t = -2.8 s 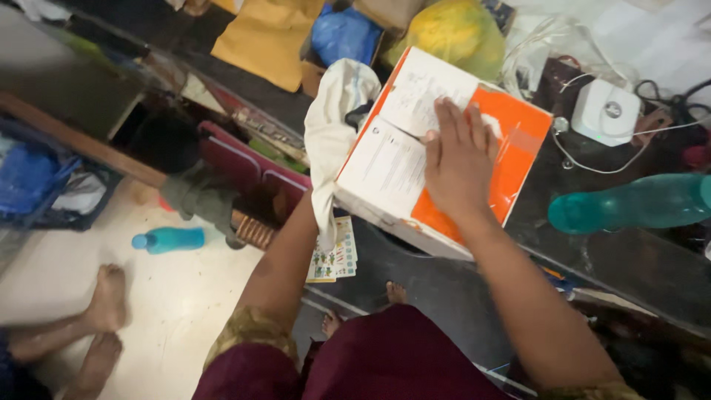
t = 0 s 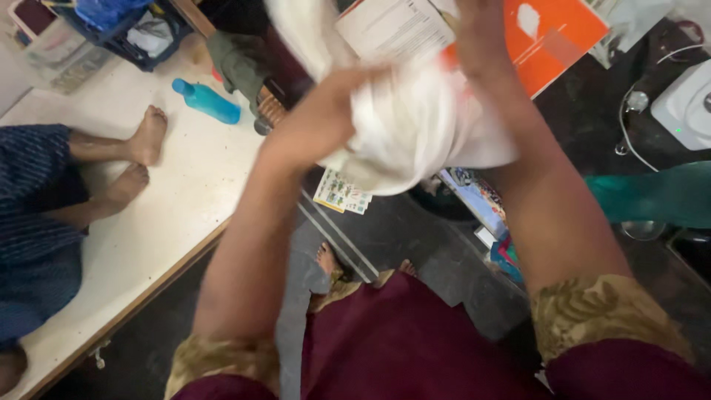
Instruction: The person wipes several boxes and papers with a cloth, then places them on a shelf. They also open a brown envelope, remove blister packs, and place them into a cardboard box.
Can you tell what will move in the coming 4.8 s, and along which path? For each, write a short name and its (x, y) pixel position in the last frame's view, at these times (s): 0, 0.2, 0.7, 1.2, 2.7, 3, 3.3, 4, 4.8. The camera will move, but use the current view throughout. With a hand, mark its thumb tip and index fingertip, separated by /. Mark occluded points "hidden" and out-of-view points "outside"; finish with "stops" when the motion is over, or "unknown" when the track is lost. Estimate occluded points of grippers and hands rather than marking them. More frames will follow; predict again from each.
orange and white box: (489, 56) (462, 82) (461, 61) (432, 57) (228, 33) outside outside outside outside
white cloth with black patch: (400, 122) (404, 16) outside outside (519, 57) (519, 57) hidden hidden hidden
left hand: (381, 114)/(395, 68) outside (411, 78)/(329, 39) (389, 80)/(332, 37) (193, 31)/(233, 32) outside outside outside outside
right hand: outside outside (404, 14)/outside (501, 38)/outside (229, 42)/outside outside outside outside outside

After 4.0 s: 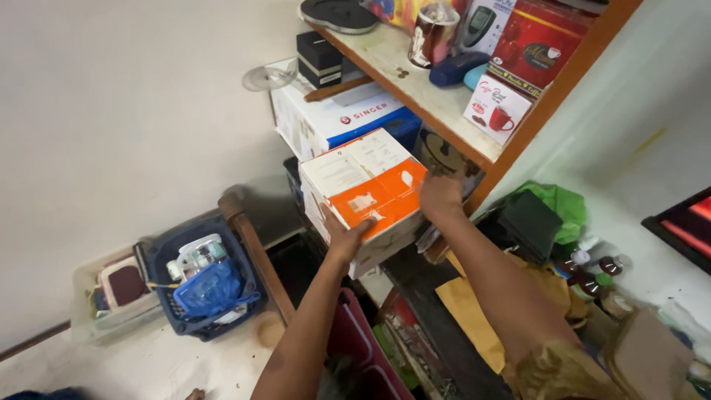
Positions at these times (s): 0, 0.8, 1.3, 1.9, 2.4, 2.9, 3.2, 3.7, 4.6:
orange and white box: (362, 194) (408, 173) (408, 173) (409, 173) (415, 162) (408, 164) (409, 166) (398, 172) (381, 201)
left hand: (370, 223)/(321, 210) (429, 193)/(374, 184) (419, 202)/(378, 189) (417, 240)/(385, 222) (431, 223)/(416, 177) (413, 226)/(401, 192) (399, 234)/(386, 201) (392, 241)/(376, 208) (360, 250)/(336, 226)
right hand: (427, 185)/(430, 169) (435, 215)/(433, 206) (436, 211)/(441, 208) (436, 214)/(444, 216) (439, 213)/(447, 218) (442, 220)/(448, 223) (449, 212)/(454, 216) (432, 161)/(470, 145) (428, 195)/(451, 192)

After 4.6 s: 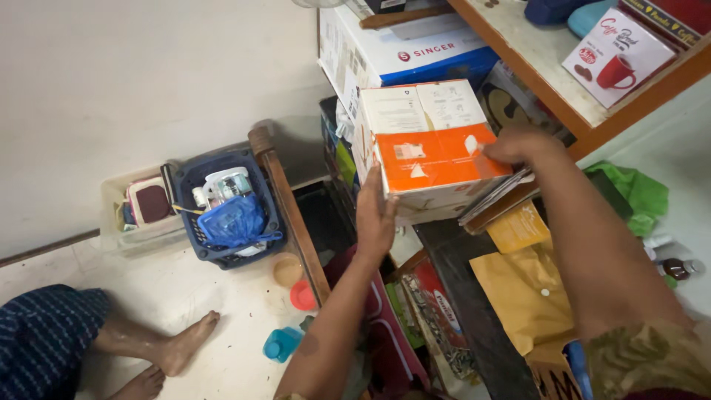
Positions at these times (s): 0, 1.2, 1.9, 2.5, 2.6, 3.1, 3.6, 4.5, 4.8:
orange and white box: (428, 144) (433, 152) (459, 123) (459, 119) (463, 118) (458, 122) stops
left hand: (395, 196)/(374, 166) (367, 155)/(345, 135) (463, 154)/(412, 140) (478, 181)/(440, 150) (476, 180)/(441, 148) (444, 228)/(421, 195) (417, 272)/(409, 267) (412, 225)/(418, 220) (445, 245)/(451, 223)
right hand: (477, 146)/(503, 147) (469, 197)/(475, 198) (560, 120)/(561, 109) (553, 125)/(555, 113) (553, 126)/(557, 115) (557, 119)/(560, 108) (535, 129)/(543, 115) (444, 254)/(428, 211) (458, 225)/(452, 218)

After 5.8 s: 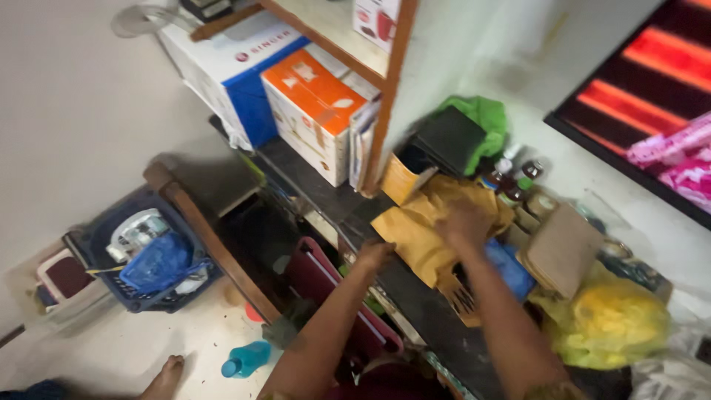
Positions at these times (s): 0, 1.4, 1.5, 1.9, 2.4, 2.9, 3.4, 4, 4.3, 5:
brown envelope: (428, 228) (393, 245) (393, 244) (400, 246) (398, 245) (398, 254) (393, 258) (403, 273) (400, 283) (358, 208)
small round tablet: hidden (408, 238) (412, 239) (410, 287) (426, 302) stops
left hand: (395, 244)/(387, 241) (333, 248)/(331, 240) (334, 247)/(330, 239) (347, 246)/(331, 231) (350, 241)/(336, 234) (334, 246)/(335, 245) (327, 243)/(331, 244) (344, 231)/(348, 233) (335, 231)/(342, 226) (307, 175)/(315, 163)
right hand: (440, 224)/(451, 205) (419, 239)/(411, 230) (418, 238)/(415, 232) (417, 277)/(413, 270) (435, 235)/(436, 226) (404, 229)/(389, 228) (379, 237)/(366, 232) (387, 238)/(378, 229) (375, 240)/(366, 229) (449, 225)/(469, 216)

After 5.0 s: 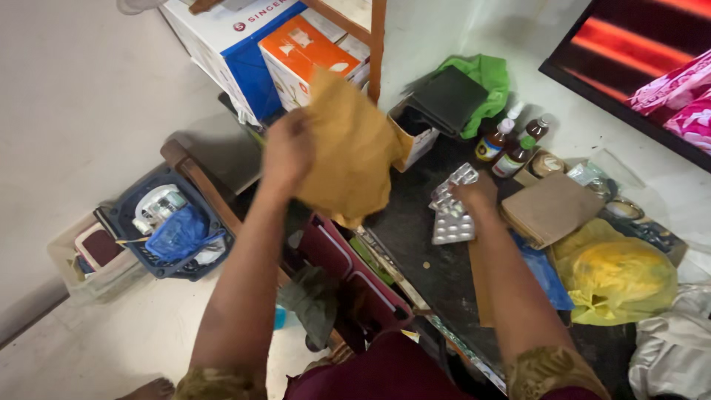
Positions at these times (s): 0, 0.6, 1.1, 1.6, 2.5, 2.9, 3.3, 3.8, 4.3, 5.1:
brown envelope: (344, 150) (444, 155) (413, 154) (375, 181) (334, 286) (350, 239) stops
silver blister pack of small pills: hidden hidden hidden hidden (347, 186) (361, 201) (391, 215) (386, 224) (376, 221) hidden
silver blister pack with red mark: (458, 181) hidden hidden (438, 181) (438, 181) (438, 181) (431, 178) (383, 205) (368, 204) (358, 211)
large silver blister pack: (452, 227) (447, 227) (447, 227) (447, 227) (447, 227) (447, 227) (447, 227) (447, 227) (445, 220) (394, 218)
white blister pack with red label: (444, 202) hidden hidden hidden (429, 194) (429, 194) (429, 194) (428, 183) (416, 184) (416, 184)
left hand: (304, 133)/(312, 123) (375, 103)/(378, 95) (333, 118)/(330, 107) (302, 128)/(304, 101) (336, 233)/(328, 220) (354, 207)/(349, 205) (385, 218)/(373, 199) (375, 216)/(367, 210) (363, 218)/(343, 196) (380, 221)/(378, 211)
right hand: (451, 189)/(471, 180) (505, 178)/(479, 172) (448, 221)/(450, 213) (417, 250)/(416, 240) (347, 215)/(345, 187) (371, 198)/(372, 201) (441, 184)/(461, 157) (433, 181)/(435, 175) (446, 227)/(454, 190) (432, 188)/(436, 188)

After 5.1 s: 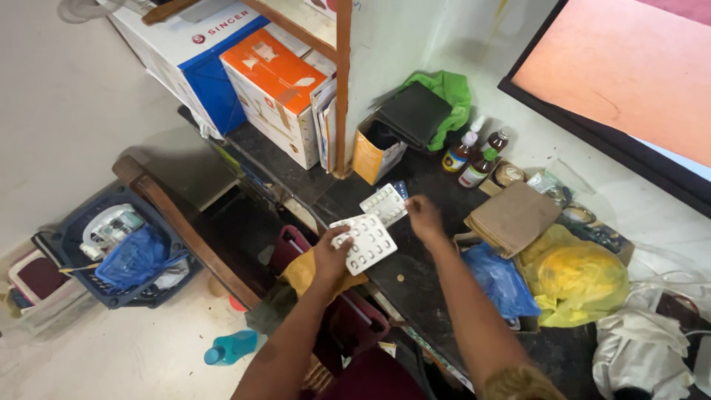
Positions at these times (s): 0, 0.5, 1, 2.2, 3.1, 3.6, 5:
silver blister pack with red mark: (331, 231) (325, 236) (390, 221) hidden hidden hidden hidden
large silver blister pack: (364, 242) (345, 247) (428, 226) hidden hidden hidden hidden
white blister pack with red label: (383, 206) (383, 206) (383, 206) (385, 206) (400, 241) (463, 138) (420, 95)
blue blister pack: (400, 192) (416, 187) (406, 247) (480, 313) hidden hidden (499, 318)
open cardboard box holding blue bag: (497, 282) (497, 282) (497, 282) (497, 282) (497, 282) (497, 282) (478, 315)
left hand: (353, 241)/(351, 231) (330, 246)/(315, 228) (394, 228)/(386, 203) (410, 224)/(415, 215) (371, 223)/(393, 249) (382, 230)/(364, 197) (386, 256)/(366, 224)
right hand: (405, 206)/(408, 205) (428, 190)/(428, 185) (417, 243)/(431, 220) (492, 340)/(477, 292) (410, 242)/(416, 235) (459, 170)/(465, 158) (544, 345)/(538, 339)

